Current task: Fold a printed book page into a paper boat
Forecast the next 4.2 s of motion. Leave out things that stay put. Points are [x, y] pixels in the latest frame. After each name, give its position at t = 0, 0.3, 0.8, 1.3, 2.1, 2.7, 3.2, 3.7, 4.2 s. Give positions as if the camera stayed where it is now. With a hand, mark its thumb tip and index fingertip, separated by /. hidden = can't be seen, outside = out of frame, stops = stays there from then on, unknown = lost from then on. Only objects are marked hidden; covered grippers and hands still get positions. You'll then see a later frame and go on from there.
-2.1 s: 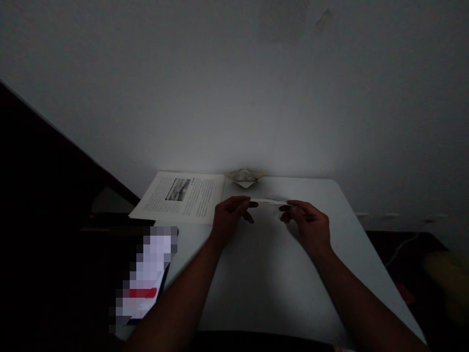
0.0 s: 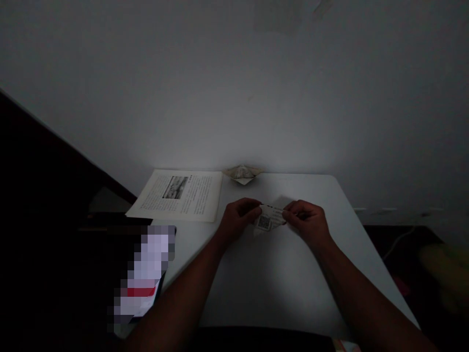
folded printed book page: [268, 218] [268, 224] [267, 210] [270, 212] [265, 217] [263, 216] [263, 214] [258, 212] [253, 208]
left hand: [262, 210]/[260, 206] [263, 213]/[260, 223] [255, 203]/[255, 213] [258, 206]/[257, 218] [263, 209]/[261, 218] [261, 206]/[259, 217] [262, 207]/[260, 216] [257, 203]/[256, 213] [250, 198]/[252, 205]
right hand: [283, 215]/[290, 219] [282, 216]/[288, 218] [272, 216]/[271, 225] [274, 214]/[275, 221] [267, 223]/[270, 228] [266, 224]/[271, 237] [267, 225]/[272, 238] [265, 228]/[267, 241] [264, 232]/[268, 242]

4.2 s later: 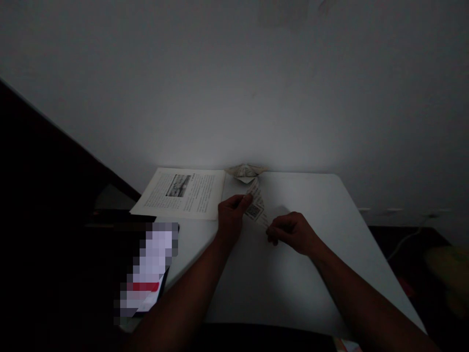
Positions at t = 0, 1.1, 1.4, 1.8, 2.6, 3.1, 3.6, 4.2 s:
folded printed book page: [255, 206] [273, 229] [275, 233] [275, 233] [275, 229] [270, 232] [268, 241] [282, 229]
left hand: [252, 196]/[254, 203] [273, 216]/[270, 226] [276, 218]/[271, 228] [277, 221]/[273, 230] [274, 215]/[275, 222] [275, 220]/[273, 222] [276, 220]/[275, 226] [272, 215]/[270, 220]
right hand: [266, 231]/[270, 240] [279, 216]/[279, 229] [283, 213]/[285, 227] [287, 210]/[289, 225] [289, 208]/[286, 215] [282, 210]/[280, 217] [274, 214]/[275, 221] [289, 203]/[290, 212]

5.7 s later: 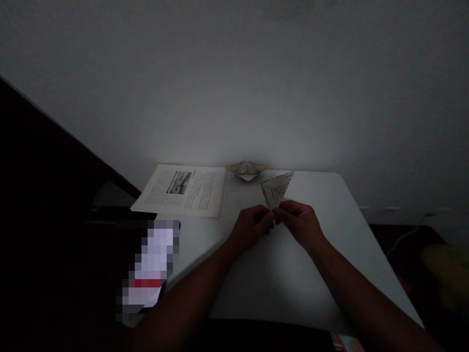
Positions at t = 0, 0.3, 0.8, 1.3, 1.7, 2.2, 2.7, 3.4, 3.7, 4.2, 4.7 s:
folded printed book page: [276, 189] [271, 199] [268, 218] [271, 216] [268, 215] [268, 212] [268, 212] [266, 210] [264, 216] [266, 218] [263, 215]
left hand: [276, 215]/[273, 223] [270, 220]/[269, 231] [266, 218]/[267, 216] [265, 226]/[265, 212] [265, 226]/[264, 213] [265, 227]/[269, 213] [265, 227]/[270, 214] [255, 228]/[266, 217] [254, 220]/[260, 215] [258, 219]/[262, 217] [255, 227]/[262, 213]
right hand: [276, 211]/[278, 214] [279, 205]/[283, 195] [269, 217]/[267, 211] [270, 227]/[269, 204] [272, 214]/[271, 203] [273, 210]/[274, 202] [273, 205]/[274, 204] [276, 201]/[271, 196] [277, 222]/[273, 216] [264, 203]/[263, 198] [267, 221]/[268, 211]

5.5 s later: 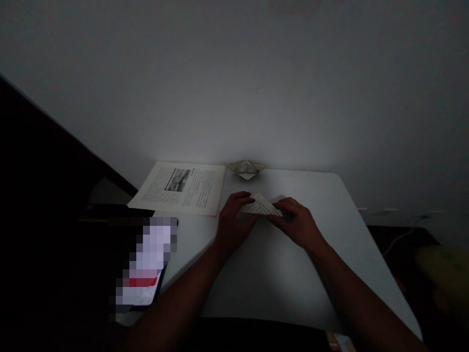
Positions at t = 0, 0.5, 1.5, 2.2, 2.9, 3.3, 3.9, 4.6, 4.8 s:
folded printed book page: [260, 205] [260, 205] [257, 202] [255, 205] [276, 211] [273, 210] [265, 206] [269, 214] [272, 213]
left hand: [257, 215]/[255, 201] [259, 215]/[253, 197] [259, 215]/[245, 184] [259, 212]/[243, 181] [268, 226]/[278, 197] [268, 226]/[276, 195] [260, 204]/[261, 203] [268, 211]/[260, 213] [267, 210]/[263, 212]
right hand: [269, 217]/[269, 208] [268, 216]/[269, 209] [273, 206]/[268, 209] [267, 210]/[262, 208] [266, 214]/[270, 219] unknown

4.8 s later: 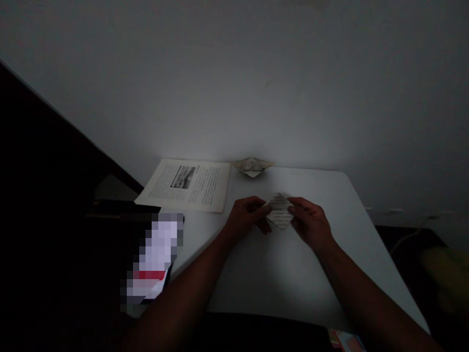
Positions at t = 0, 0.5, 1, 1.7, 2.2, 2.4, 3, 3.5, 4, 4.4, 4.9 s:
folded printed book page: [279, 211] [280, 207] [272, 212] [271, 213] stops
left hand: [274, 208]/[270, 209] [268, 202]/[269, 202] [263, 209]/[259, 210] [261, 213]/[268, 200] [267, 213]/[266, 207] [269, 213]/[265, 208] [272, 217]/[267, 208] [263, 214]/[266, 209] [258, 215]/[264, 211] [268, 222]/[263, 212] [277, 230]/[264, 212]
right hand: [289, 207]/[284, 203] [292, 206]/[283, 198] [280, 210]/[279, 211] [277, 211]/[273, 208] [277, 213]/[274, 209] [274, 213]/[274, 210] [275, 213]/[273, 211] [274, 213]/[273, 211] [274, 214]/[273, 211] [274, 215]/[273, 212] [274, 221]/[274, 211]

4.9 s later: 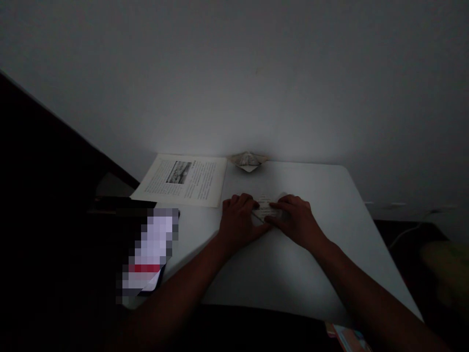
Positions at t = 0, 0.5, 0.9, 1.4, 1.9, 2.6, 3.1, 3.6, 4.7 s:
folded printed book page: [265, 210] [266, 209] [269, 209] [267, 210] [269, 211] [270, 213] [269, 216] [265, 222] [266, 223]
left hand: [271, 225]/[259, 207] [262, 215]/[262, 201] [263, 215]/[262, 201] [262, 217]/[269, 210] [262, 216]/[267, 214] [261, 216]/[267, 215] [260, 219]/[267, 214] [262, 215]/[260, 213] [261, 215]/[259, 214]
right hand: [269, 216]/[270, 205] [272, 216]/[270, 205] [280, 206]/[276, 201] [272, 207]/[274, 202] [264, 191]/[267, 194] [273, 205]/[275, 206] [275, 226]/[272, 204] [267, 230]/[276, 236] [268, 216]/[271, 219]

